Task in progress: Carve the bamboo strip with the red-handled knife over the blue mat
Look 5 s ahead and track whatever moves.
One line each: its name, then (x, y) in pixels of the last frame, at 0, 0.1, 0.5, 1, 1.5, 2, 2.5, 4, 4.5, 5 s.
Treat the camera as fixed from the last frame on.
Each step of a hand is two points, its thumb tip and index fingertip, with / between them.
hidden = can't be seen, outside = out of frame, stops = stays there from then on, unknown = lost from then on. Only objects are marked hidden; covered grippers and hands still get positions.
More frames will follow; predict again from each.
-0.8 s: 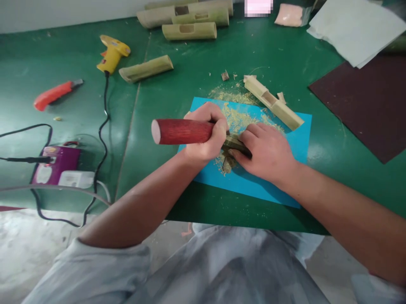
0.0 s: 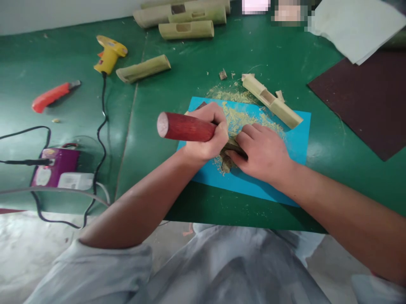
red-handled carving knife: (193, 129) (198, 132) (193, 131) (202, 120) (203, 117) (190, 111) (198, 116) (203, 117) (192, 109) (204, 120)
left hand: (230, 122)/(220, 132) (235, 123)/(220, 134) (230, 128)/(227, 137) (234, 108)/(222, 124) (230, 105)/(219, 125) (221, 93)/(218, 121) (231, 106)/(221, 126) (239, 108)/(224, 126) (228, 97)/(221, 123) (239, 108)/(225, 126)
right hand: (229, 150)/(234, 146) (228, 149)/(234, 146) (229, 149)/(235, 146) (230, 147)/(235, 145) (230, 147)/(235, 146) (229, 147)/(234, 145) (230, 148)/(235, 146) (230, 146)/(236, 144) (231, 145)/(238, 144) (232, 142)/(238, 145)

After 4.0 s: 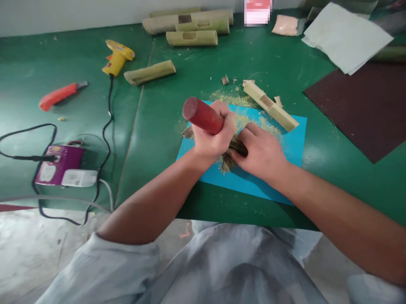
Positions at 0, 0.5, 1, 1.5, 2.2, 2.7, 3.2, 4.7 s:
red-handled carving knife: (207, 119) (197, 111) (208, 122) (197, 112) (202, 115) (193, 109) (202, 113) (198, 111)
left hand: (240, 111)/(226, 128) (231, 101)/(223, 125) (240, 112)/(227, 128) (227, 100)/(222, 123) (235, 106)/(225, 127) (226, 102)/(221, 125) (234, 104)/(226, 125) (232, 100)/(224, 122)

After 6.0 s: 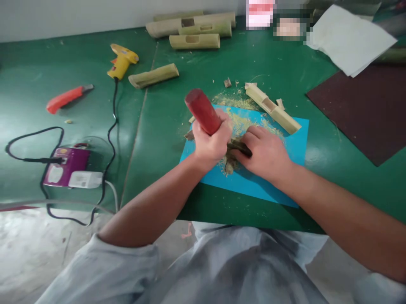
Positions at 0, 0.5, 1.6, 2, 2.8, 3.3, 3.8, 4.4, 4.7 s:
red-handled carving knife: (206, 116) (206, 118) (202, 118) (202, 121) (199, 117) (201, 120) (213, 124) (211, 117) (215, 117)
left hand: (234, 110)/(224, 134) (239, 110)/(231, 129) (237, 110)/(229, 129) (234, 109)/(230, 128) (231, 105)/(227, 126) (233, 110)/(230, 127) (242, 115)/(235, 129) (244, 112)/(231, 127) (245, 110)/(229, 130)
right hand: (233, 149)/(239, 148) (234, 148)/(240, 146) (234, 149)/(239, 147) (238, 146)/(243, 145) (240, 146)/(242, 144) (240, 146)/(243, 145) (238, 142)/(243, 146) (233, 145)/(237, 145) (233, 144)/(236, 146)

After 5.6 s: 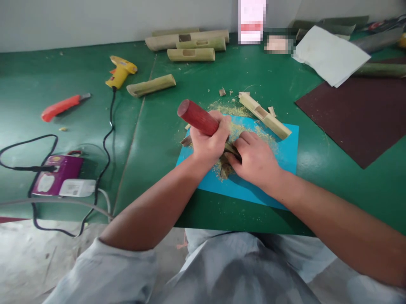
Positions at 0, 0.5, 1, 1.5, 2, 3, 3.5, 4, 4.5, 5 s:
left hand: (231, 112)/(223, 134) (231, 118)/(217, 138) (233, 113)/(224, 133) (230, 111)/(223, 133) (230, 113)/(224, 135) (229, 110)/(224, 133) (233, 121)/(219, 139) (231, 111)/(225, 132) (233, 117)/(224, 135) (226, 110)/(224, 129)

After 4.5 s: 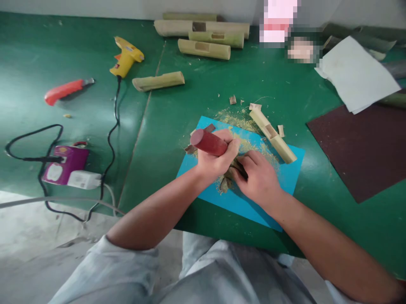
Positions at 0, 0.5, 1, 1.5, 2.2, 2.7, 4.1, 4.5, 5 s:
red-handled carving knife: (211, 144) (204, 139) (209, 142) (211, 143) (213, 149) (209, 142) (217, 141) (209, 141) (209, 142)
left hand: (241, 141)/(229, 156) (235, 134)/(230, 148) (238, 140)/(229, 152) (239, 141)/(230, 151) (239, 142)/(228, 157) (235, 137)/(231, 151) (239, 143)/(224, 157) (235, 137)/(229, 152) (236, 137)/(229, 152)

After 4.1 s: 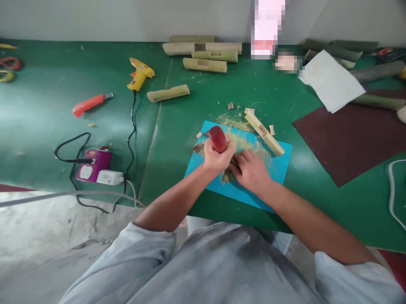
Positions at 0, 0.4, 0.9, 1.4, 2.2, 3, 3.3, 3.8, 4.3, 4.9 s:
red-handled carving knife: (219, 140) (213, 141) (213, 141) (211, 139) (213, 141) (209, 138) (212, 140) (219, 143) (213, 140) (216, 143)
left hand: (237, 141)/(225, 153) (233, 136)/(229, 149) (234, 136)/(230, 148) (232, 137)/(224, 151) (234, 135)/(230, 148) (230, 133)/(226, 147) (233, 134)/(229, 147) (237, 140)/(224, 152) (235, 135)/(228, 148) (239, 139)/(226, 151)

